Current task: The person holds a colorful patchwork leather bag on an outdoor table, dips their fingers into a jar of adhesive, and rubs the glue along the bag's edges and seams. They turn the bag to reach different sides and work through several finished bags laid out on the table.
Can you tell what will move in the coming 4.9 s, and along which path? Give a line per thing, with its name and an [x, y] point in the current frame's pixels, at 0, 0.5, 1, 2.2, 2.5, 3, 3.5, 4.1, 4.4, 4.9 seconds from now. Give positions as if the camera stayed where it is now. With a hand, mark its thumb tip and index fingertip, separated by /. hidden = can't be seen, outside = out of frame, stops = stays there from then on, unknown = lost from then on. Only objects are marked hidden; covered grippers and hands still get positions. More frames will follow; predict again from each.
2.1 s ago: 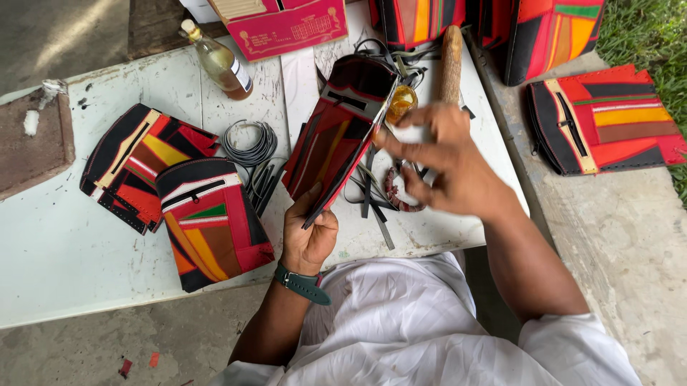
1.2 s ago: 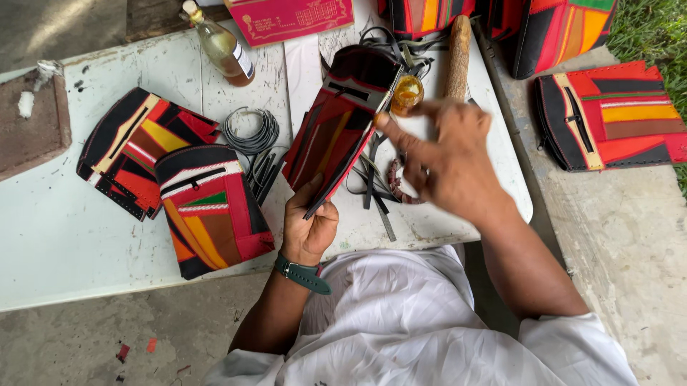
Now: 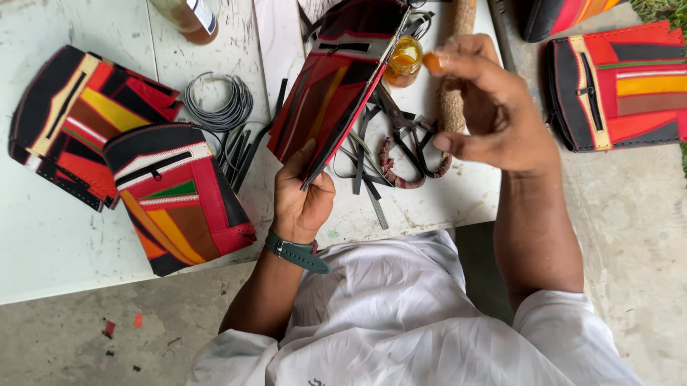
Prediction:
red and black patchwork leather bag with white zipper strip: [335, 86] [339, 83] [330, 77] [309, 86] [323, 84] [324, 90] [329, 100] [329, 108] stops
left hand: [304, 144]/[315, 141] [311, 143]/[319, 141] [309, 135]/[320, 127] [289, 140]/[294, 134] [300, 138]/[307, 135] [306, 140]/[314, 137] [295, 161]/[310, 158] [293, 163]/[306, 158] [296, 165]/[312, 164] [294, 159]/[308, 159]
right hand: [437, 148]/[434, 69] [402, 197]/[372, 164] [380, 202]/[336, 165] [416, 78]/[407, 49] [386, 141]/[398, 60] [368, 192]/[334, 171] [393, 163]/[359, 132] [452, 129]/[452, 65] [443, 126]/[417, 70] [419, 167]/[387, 129]

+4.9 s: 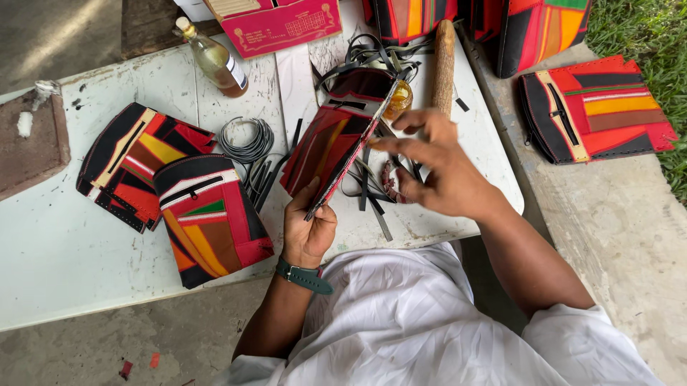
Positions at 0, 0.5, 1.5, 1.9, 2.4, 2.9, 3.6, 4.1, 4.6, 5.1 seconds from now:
red and black patchwork leather bag with white zipper strip: [338, 136] [308, 131] [342, 130] [339, 121] [320, 126] [316, 135] [305, 117] [311, 123] [315, 106] [311, 110]
left hand: [309, 179]/[320, 178] [309, 190]/[296, 163] [316, 174]/[320, 165] [321, 164]/[325, 156] [315, 162]/[319, 151] [321, 167]/[315, 151] [311, 171]/[291, 147] [313, 183]/[296, 156] [318, 168]/[297, 141] [316, 173]/[297, 147]
right hand: [410, 174]/[379, 142] [426, 153]/[403, 114] [409, 194]/[375, 147] [388, 203]/[353, 161] [428, 148]/[419, 113] [407, 121]/[395, 99] [429, 136]/[409, 109] [436, 161]/[420, 86] [423, 160]/[418, 93] [432, 140]/[425, 70]

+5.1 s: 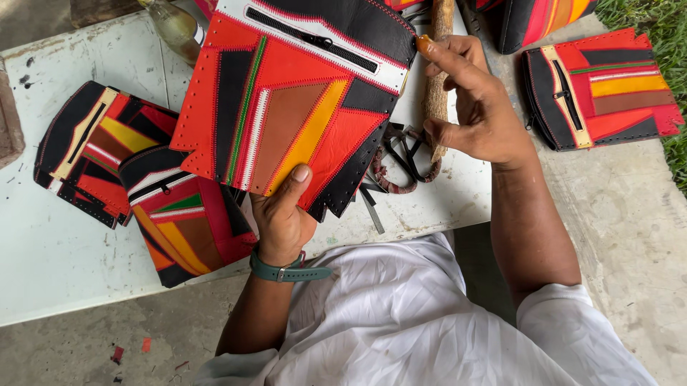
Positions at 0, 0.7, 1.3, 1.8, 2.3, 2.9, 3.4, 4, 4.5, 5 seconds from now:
red and black patchwork leather bag with white zipper strip: [295, 102] [288, 98] [277, 91] [279, 96] [271, 91] [265, 96] [308, 113] [250, 71] [244, 71] [242, 82]
left hand: [303, 173]/[281, 144] [304, 162]/[278, 137] [304, 149]/[283, 128] [296, 168]/[270, 138] [301, 158]/[278, 132] [300, 144]/[279, 123] [300, 155]/[310, 142] [300, 144]/[280, 114] [305, 151]/[288, 117] [307, 158]/[287, 125]
right hand: [430, 134]/[426, 57] [415, 175]/[382, 138] [401, 207]/[366, 190] [430, 115]/[410, 49] [410, 164]/[368, 139] [415, 156]/[389, 137] [423, 77]/[386, 77] [411, 192]/[386, 147] [415, 185]/[379, 141] [408, 184]/[369, 141]

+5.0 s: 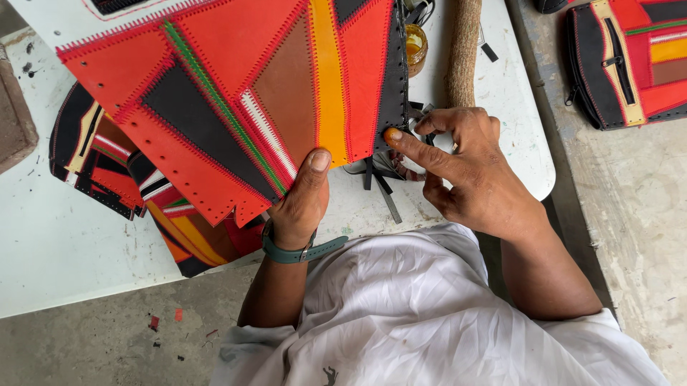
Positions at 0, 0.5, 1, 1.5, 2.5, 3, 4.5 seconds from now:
red and black patchwork leather bag with white zipper strip: [247, 80] [258, 80] [262, 76] [252, 74] [302, 95] [309, 95] [319, 106]
left hand: [323, 160]/[299, 125] [323, 156]/[313, 132] [320, 152]/[304, 124] [317, 151]/[296, 122] [264, 181]/[265, 161] [279, 139]/[278, 119] [299, 168]/[302, 169]
right hand: [434, 182]/[391, 141] [432, 184]/[391, 145] [420, 173]/[392, 143] [425, 176]/[392, 139] [426, 83]/[400, 59] [450, 92]/[423, 62] [415, 157]/[397, 125]

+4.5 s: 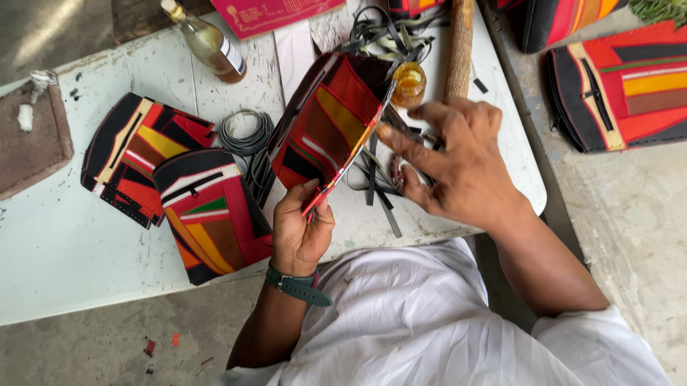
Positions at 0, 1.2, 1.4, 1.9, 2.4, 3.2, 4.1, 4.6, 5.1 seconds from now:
red and black patchwork leather bag with white zipper strip: [327, 127] [333, 132] [328, 126] [342, 119] [336, 112] [330, 107] [332, 110] [327, 126] [317, 118]
left hand: [306, 182]/[309, 182] [321, 158]/[328, 145] [327, 166]/[325, 145] [324, 167]/[331, 159] [323, 155]/[330, 148] [309, 149]/[315, 144] [313, 161]/[319, 151] [308, 170]/[311, 159] [299, 166]/[302, 156]
right hand: [412, 167]/[394, 135] [420, 118]/[407, 92] [445, 110]/[422, 83] [415, 179]/[405, 114] [398, 192]/[375, 158] [418, 102]/[410, 80] [389, 183]/[348, 157] [400, 161]/[389, 118] [415, 101]/[410, 79]

